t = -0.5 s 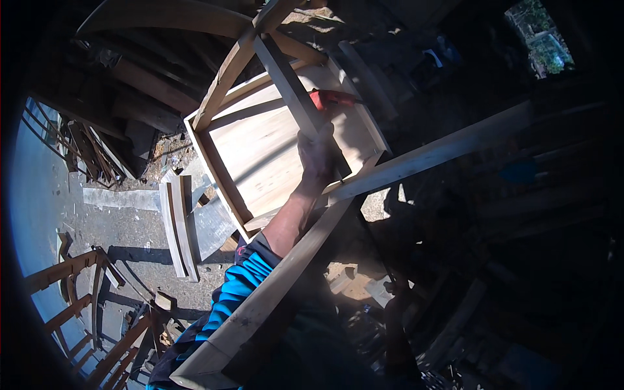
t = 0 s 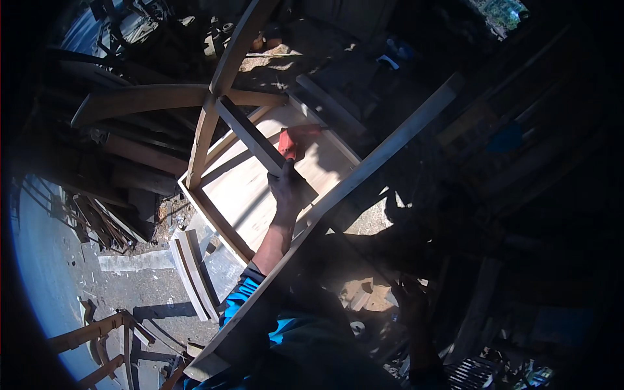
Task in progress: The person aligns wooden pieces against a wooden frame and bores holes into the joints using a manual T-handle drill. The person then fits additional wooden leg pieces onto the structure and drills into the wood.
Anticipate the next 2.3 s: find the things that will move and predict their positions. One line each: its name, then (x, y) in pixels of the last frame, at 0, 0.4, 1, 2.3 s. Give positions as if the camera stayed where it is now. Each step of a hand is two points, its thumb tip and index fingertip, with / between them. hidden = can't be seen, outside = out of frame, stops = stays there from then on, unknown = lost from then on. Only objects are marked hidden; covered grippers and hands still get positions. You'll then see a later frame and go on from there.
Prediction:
manual T-handle drill: (373, 266) (370, 263) (367, 261) (365, 248)
left hand: (290, 159)/(292, 164) (290, 154)/(293, 160) (293, 159)/(293, 166) (304, 171)/(301, 170)
right hand: (399, 289)/(397, 281) (397, 276)/(388, 285) (403, 281)/(398, 279) (391, 291)/(394, 275)

